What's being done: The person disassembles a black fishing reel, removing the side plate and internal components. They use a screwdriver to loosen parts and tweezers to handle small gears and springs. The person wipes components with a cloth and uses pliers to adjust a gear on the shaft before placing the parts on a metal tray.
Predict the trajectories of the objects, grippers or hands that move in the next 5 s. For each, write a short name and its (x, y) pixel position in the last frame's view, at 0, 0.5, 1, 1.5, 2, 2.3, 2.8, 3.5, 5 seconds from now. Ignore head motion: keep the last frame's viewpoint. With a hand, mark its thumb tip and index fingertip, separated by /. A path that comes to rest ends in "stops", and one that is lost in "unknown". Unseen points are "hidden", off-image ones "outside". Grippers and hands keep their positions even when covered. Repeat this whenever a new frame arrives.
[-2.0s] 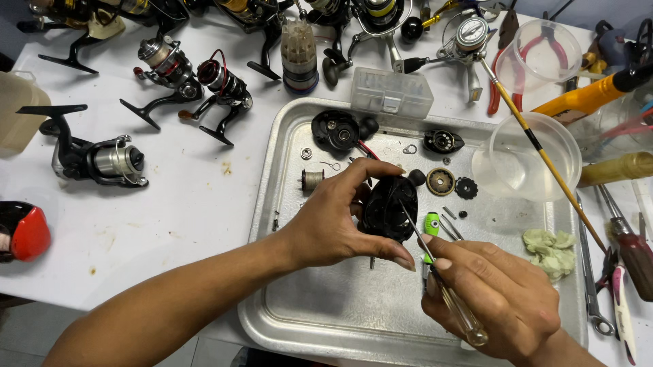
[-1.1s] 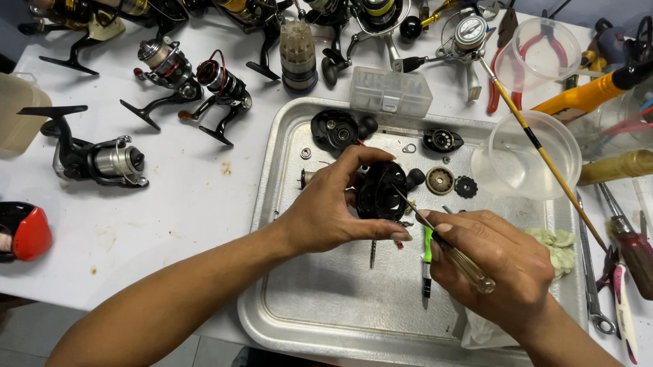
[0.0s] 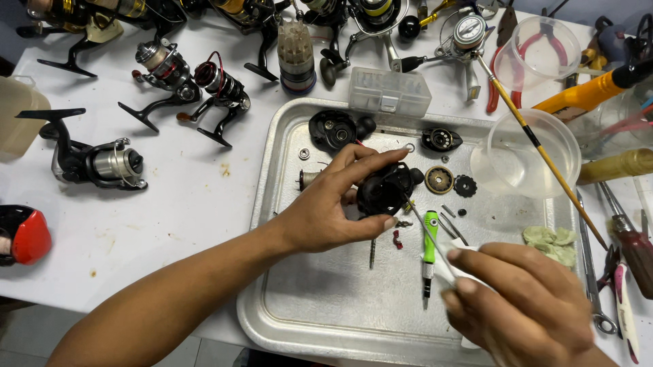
black fishing reel frame: (385, 191) (386, 184) (385, 185) (388, 196) (388, 203) (389, 206) (388, 207) (387, 203) (321, 153)
amber-handled screwdriver: (456, 280) (453, 240) (394, 301) stops
metal tweezers: (455, 230) (455, 230) (455, 230) (469, 213) (456, 217) (457, 219) (454, 218) (461, 220) (411, 215)
left hand: (391, 223)/(404, 153) (374, 193)/(377, 153) (372, 193)/(375, 153) (374, 204)/(379, 161) (369, 206)/(382, 160) (369, 207)/(384, 162) (369, 208)/(385, 161) (367, 206)/(382, 157) (322, 183)/(309, 108)
right hand: (444, 291)/(465, 285) (427, 266)/(435, 246) (441, 234)/(456, 224) (467, 229)/(472, 214) (438, 221)/(448, 209) (436, 224)/(444, 208) (437, 223)/(446, 209) (451, 224)/(458, 211) (420, 219)/(428, 205)

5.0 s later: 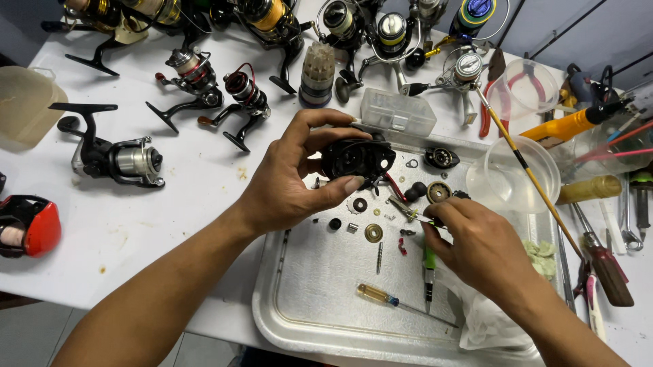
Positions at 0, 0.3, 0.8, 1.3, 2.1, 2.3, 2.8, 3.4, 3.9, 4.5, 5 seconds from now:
black fishing reel frame: (358, 159) (364, 166) (375, 178) (403, 193) (409, 185) (412, 190) (394, 189) (380, 198) (391, 218) (426, 214) (428, 216)
metal tweezers: (428, 219) (369, 243) (407, 244) (475, 250) (501, 258) (512, 262) (512, 262) (512, 262) (512, 262) hidden hidden
white tissue cloth: (490, 322) (490, 322) (490, 322) (490, 322) (490, 322) (490, 322) (508, 297) (586, 319) stops
left hand: (358, 185)/(349, 120) (360, 194)/(357, 127) (361, 195)/(368, 141) (386, 199)/(396, 156) (384, 189)/(391, 151) (389, 205)/(399, 153) (383, 199)/(403, 160) (385, 206)/(397, 172) (375, 225)/(417, 163) (403, 213)/(421, 178) (403, 220)/(419, 183)
right hand: (423, 228)/(430, 215) (379, 255)/(386, 246) (404, 254)/(404, 240) (468, 259)/(476, 248) (430, 250)/(438, 229) (457, 297)/(469, 262) (503, 300)/(521, 295) (387, 239)/(414, 207) (393, 239)/(415, 197) (424, 241)/(443, 197) (425, 240)/(444, 195)

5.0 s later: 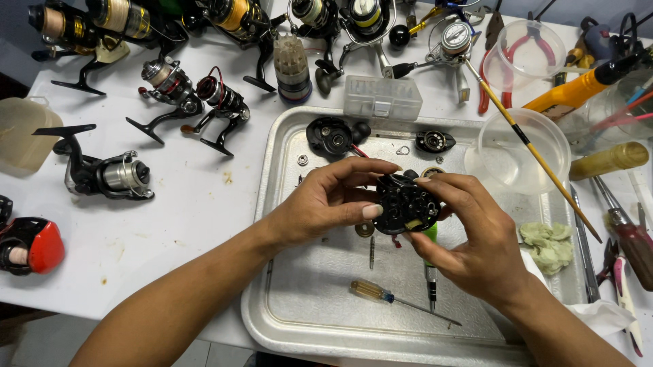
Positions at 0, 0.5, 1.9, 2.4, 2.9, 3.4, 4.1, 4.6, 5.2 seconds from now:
black fishing reel frame: (406, 205) (406, 206) (405, 211) (408, 212) (409, 215) (407, 215) (403, 207) (402, 217) (402, 211)
left hand: (375, 212)/(393, 171) (374, 212)/(391, 172) (378, 218)/(397, 179) (379, 238)/(397, 177) (387, 252)/(403, 185) (389, 252)/(401, 186) (385, 239)/(403, 171) (387, 257)/(403, 178) (391, 254)/(397, 176)
right hand: (409, 230)/(423, 181) (407, 233)/(424, 182) (409, 235)/(421, 191) (414, 234)/(429, 187) (419, 232)/(427, 189) (418, 231)/(423, 190) (411, 233)/(431, 192) (413, 244)/(433, 203) (422, 229)/(430, 189)

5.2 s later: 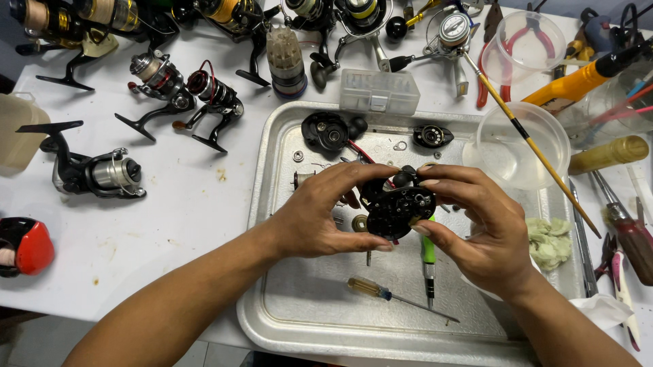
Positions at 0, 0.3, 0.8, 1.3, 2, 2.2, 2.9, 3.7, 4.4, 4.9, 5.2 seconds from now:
black fishing reel frame: (399, 207) (398, 202) (395, 213) (386, 216) (370, 211) (370, 211) (371, 212) (383, 216) (370, 218) (370, 227) (370, 226)
left hand: (388, 251)/(394, 172) (383, 240)/(391, 170) (388, 258)/(398, 181) (390, 251)/(395, 184) (391, 234)/(395, 191) (388, 229)/(398, 187) (383, 230)/(397, 195) (382, 260)/(399, 182) (371, 245)/(389, 188) (391, 255)/(392, 200) (392, 254)/(392, 197)
right hand: (420, 226)/(428, 185) (419, 224)/(433, 180) (402, 244)/(427, 190) (405, 231)/(414, 191) (384, 230)/(394, 192) (384, 230)/(392, 191) (383, 232)/(392, 195) (407, 229)/(413, 192) (409, 241)/(401, 211) (405, 243)/(402, 209) (409, 237)/(402, 203)

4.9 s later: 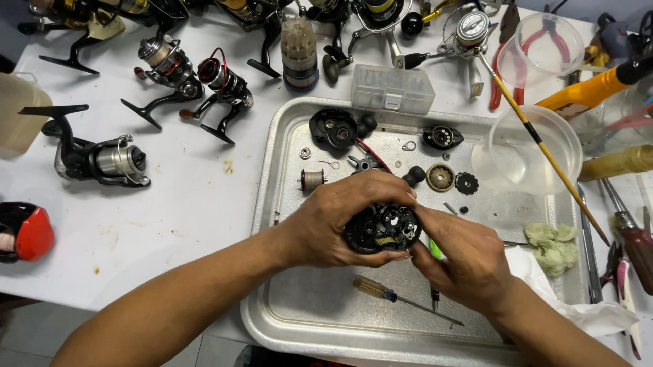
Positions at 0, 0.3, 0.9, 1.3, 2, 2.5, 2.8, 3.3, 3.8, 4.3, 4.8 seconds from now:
black fishing reel frame: (383, 226) (383, 224) (385, 228) (387, 228) (380, 241) (383, 247) (385, 241) (385, 213) (385, 212) (384, 237) (388, 230)
left hand: (404, 256)/(409, 200) (406, 254)/(409, 197) (403, 252)/(413, 202) (403, 252)/(414, 201) (401, 274)/(416, 221) (390, 288)/(420, 246) (403, 274)/(420, 224) (406, 241)/(412, 187) (398, 238)/(411, 186) (401, 266)/(418, 219) (405, 264)/(417, 206)
right hand: (415, 243)/(415, 209) (420, 238)/(414, 203) (402, 243)/(409, 199) (406, 237)/(406, 206) (416, 264)/(416, 229) (414, 273)/(414, 240) (420, 258)/(412, 218) (410, 233)/(411, 192) (412, 234)/(411, 202) (413, 249)/(409, 228) (397, 264)/(411, 208)

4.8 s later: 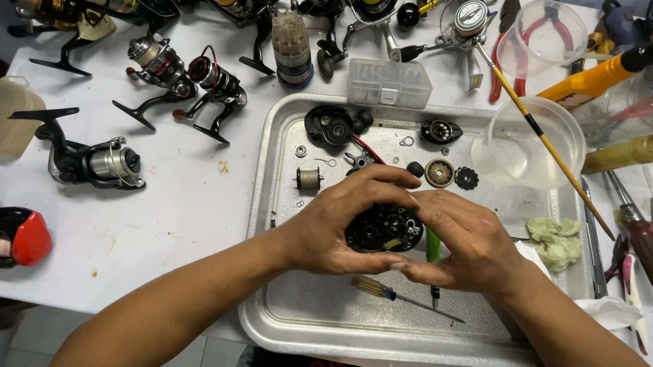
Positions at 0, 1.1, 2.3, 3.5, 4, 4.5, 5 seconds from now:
black fishing reel frame: (384, 228) (379, 231) (382, 225) (345, 167) (351, 185) (379, 206) (384, 213)
left hand: (401, 263)/(412, 204) (397, 262)/(414, 213) (398, 266)/(413, 203) (365, 200)/(352, 134) (373, 210)/(363, 156) (395, 238)/(391, 175) (396, 249)/(397, 184)
right hand: (394, 262)/(407, 204) (416, 236)/(401, 210) (415, 243)/(402, 213) (444, 198)/(453, 151) (447, 186)/(448, 156) (401, 223)/(408, 179) (401, 222)/(400, 189)

